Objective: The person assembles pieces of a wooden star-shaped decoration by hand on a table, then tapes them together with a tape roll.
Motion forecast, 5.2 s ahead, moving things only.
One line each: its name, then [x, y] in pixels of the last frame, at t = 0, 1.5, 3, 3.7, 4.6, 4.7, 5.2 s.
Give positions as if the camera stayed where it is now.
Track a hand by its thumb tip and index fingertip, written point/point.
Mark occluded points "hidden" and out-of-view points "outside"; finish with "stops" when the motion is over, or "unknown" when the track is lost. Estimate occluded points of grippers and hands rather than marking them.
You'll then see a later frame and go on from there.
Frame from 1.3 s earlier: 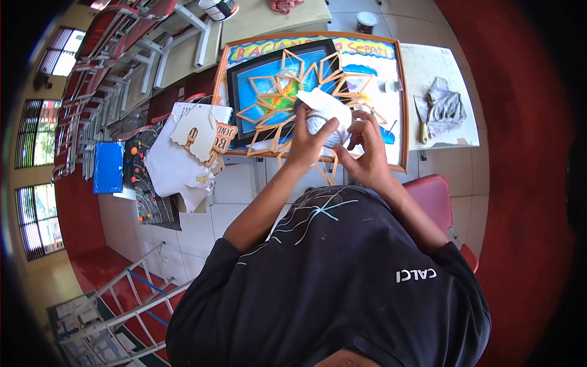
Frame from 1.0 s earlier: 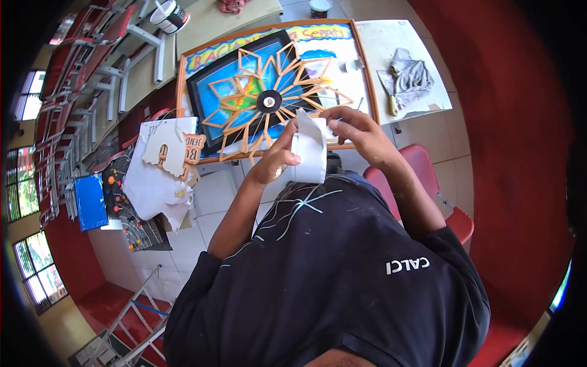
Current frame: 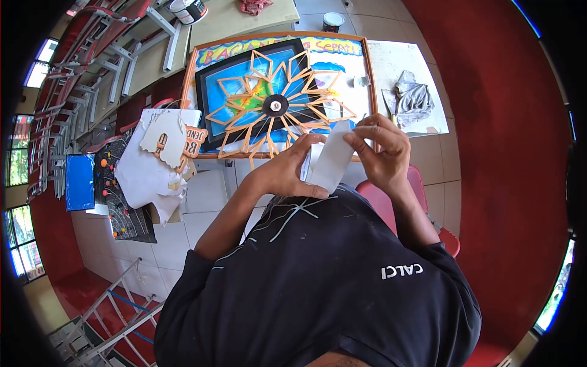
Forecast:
white tape roll: [314, 165] [279, 105] [286, 158] [287, 158] [300, 185] [300, 187] [289, 159]
left hand: [325, 198]/[322, 142] [276, 100]/[272, 92] [284, 136]/[296, 146] [279, 143]/[295, 142] [312, 160]/[322, 160] [317, 162]/[327, 161] [303, 133]/[311, 134]
right hand: [347, 140]/[350, 134] [331, 171]/[329, 159] [392, 78]/[392, 74] [368, 77]/[367, 75] [323, 94]/[329, 89] [315, 96]/[321, 90] [338, 110]/[345, 103]

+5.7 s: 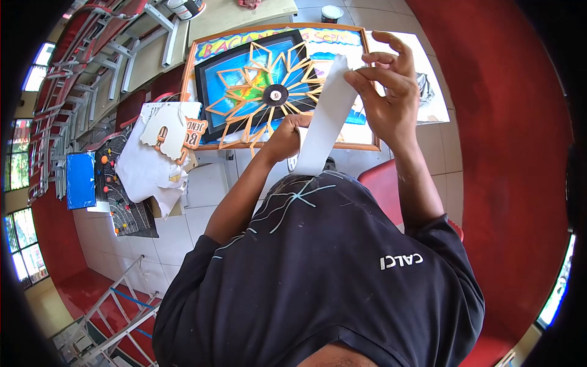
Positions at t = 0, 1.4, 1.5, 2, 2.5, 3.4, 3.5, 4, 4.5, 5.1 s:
white tape roll: [300, 156] [308, 181] [311, 180] [312, 164] [319, 165] [344, 159] [344, 160] [321, 189] [270, 264] [241, 303]
metal putty knife with pale handle: [395, 101] [395, 101] [395, 101] [395, 101] [395, 101] [391, 97] [392, 96] [402, 83] [306, 223] [260, 266]
left hand: [319, 135]/[326, 134] [325, 160]/[330, 132] [322, 169]/[325, 130] [298, 149]/[306, 134] [315, 127]/[310, 95] [333, 110]/[319, 78] [327, 116]/[310, 81] [313, 140]/[295, 102] [262, 225]/[240, 194] [234, 276]/[202, 259]
right hand: [346, 78]/[350, 73] [350, 78]/[358, 74] [352, 75]/[359, 72] [319, 113]/[329, 100] [327, 120]/[342, 88] [388, 110]/[395, 102] [390, 111]/[394, 101] [416, 105]/[408, 94] [347, 237]/[313, 226] [299, 268]/[277, 265]

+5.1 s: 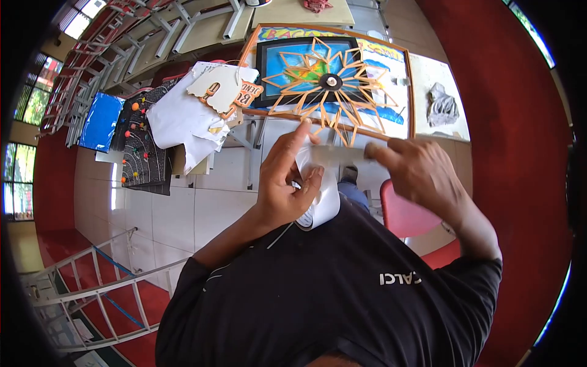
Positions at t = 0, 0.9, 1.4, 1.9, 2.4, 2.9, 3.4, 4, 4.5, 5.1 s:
white tape roll: [317, 206] [405, 137] [428, 102] [427, 94] hidden hidden hidden [431, 96] [427, 97] [424, 99]
metal putty knife with pale handle: [356, 155] [431, 115] stops
small piece of white tape: hidden hidden hidden hidden hidden hidden hidden [408, 76] [368, 82] [362, 99]
left hand: [315, 172]/[305, 120] [409, 104]/[392, 63] [427, 69]/[412, 39] [424, 69]/[419, 37] [414, 72]/[405, 38] [383, 64]/[373, 52] [408, 69]/[403, 69] [406, 67]/[399, 67] [370, 77]/[365, 75] [363, 96]/[356, 93]
right hand: [396, 159]/[375, 153] [428, 125]/[432, 117] [437, 80]/[425, 80] [429, 72]/[426, 71] [414, 72]/[413, 71] [421, 82]/[418, 80] [417, 85]/[417, 83] [420, 89]/[421, 86] [442, 87]/[443, 84] [429, 87]/[432, 80]

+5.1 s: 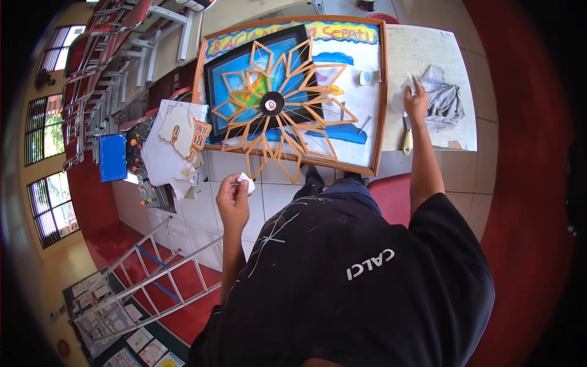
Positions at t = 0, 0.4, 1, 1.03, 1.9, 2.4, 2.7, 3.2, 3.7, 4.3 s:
white tape roll: [403, 100] [403, 96] [398, 92] [397, 93] stops
small piece of white tape: [246, 183] [260, 178] [253, 174] [252, 175] [192, 240] [173, 245] [170, 244] [177, 246] [179, 247] [171, 250]
left hand: [245, 181]/[241, 176] [259, 176]/[256, 170] [262, 186]/[251, 163] [260, 190]/[249, 166] [197, 249]/[189, 234] [179, 248]/[175, 235] [167, 248]/[170, 242] [176, 251]/[180, 245] [177, 250]/[179, 246] [170, 252]/[173, 248]
right hand: [407, 86]/[413, 73] [398, 83]/[426, 68] [389, 106]/[407, 90] [379, 114]/[393, 97] [190, 237]/[192, 234] [170, 242]/[172, 242] [170, 243]/[170, 241] [177, 245]/[178, 244] [180, 249]/[178, 240] [171, 253]/[172, 249]

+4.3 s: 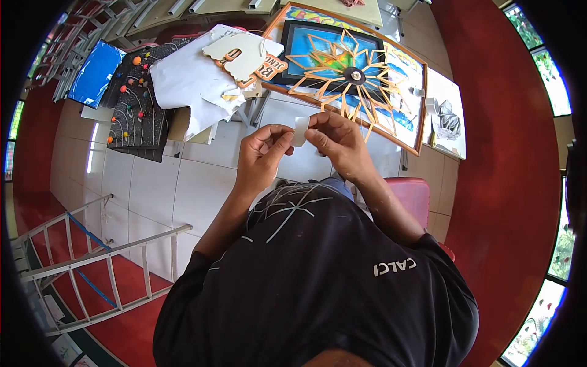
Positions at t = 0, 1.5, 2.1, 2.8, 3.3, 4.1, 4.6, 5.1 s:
small piece of white tape: [300, 131] [311, 128] [306, 117] [372, 85] [423, 83] [386, 52] [394, 64] [387, 71]
left hand: [288, 136]/[294, 133] [299, 140]/[305, 133] [301, 132]/[302, 124] [370, 87]/[370, 82] [423, 82]/[424, 79] [375, 46]/[381, 48] [360, 43]/[361, 43] [370, 58]/[365, 55]
right hand: [308, 132]/[307, 128] [319, 127]/[317, 126] [315, 126]/[323, 117] [379, 91]/[369, 93] [427, 85]/[419, 85] [395, 49]/[391, 50] [399, 65]/[399, 66] [391, 73]/[390, 73]

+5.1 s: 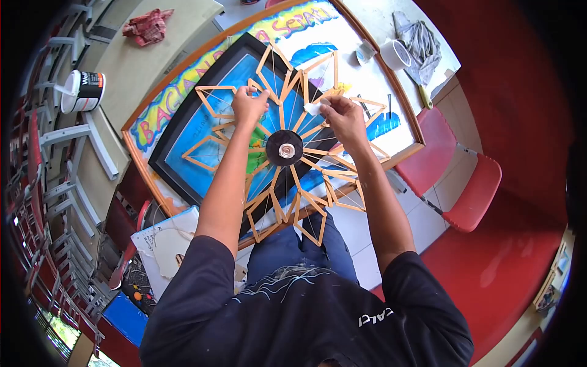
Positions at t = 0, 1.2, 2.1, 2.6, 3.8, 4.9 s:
small piece of white tape: [314, 108] [285, 101] [278, 100] [276, 100] [282, 93] [281, 96]
right hand: [322, 106]/[320, 104] [292, 93]/[292, 91] [283, 93]/[284, 88] [281, 95]/[282, 89] [278, 100]/[285, 78] [296, 112]/[285, 93]

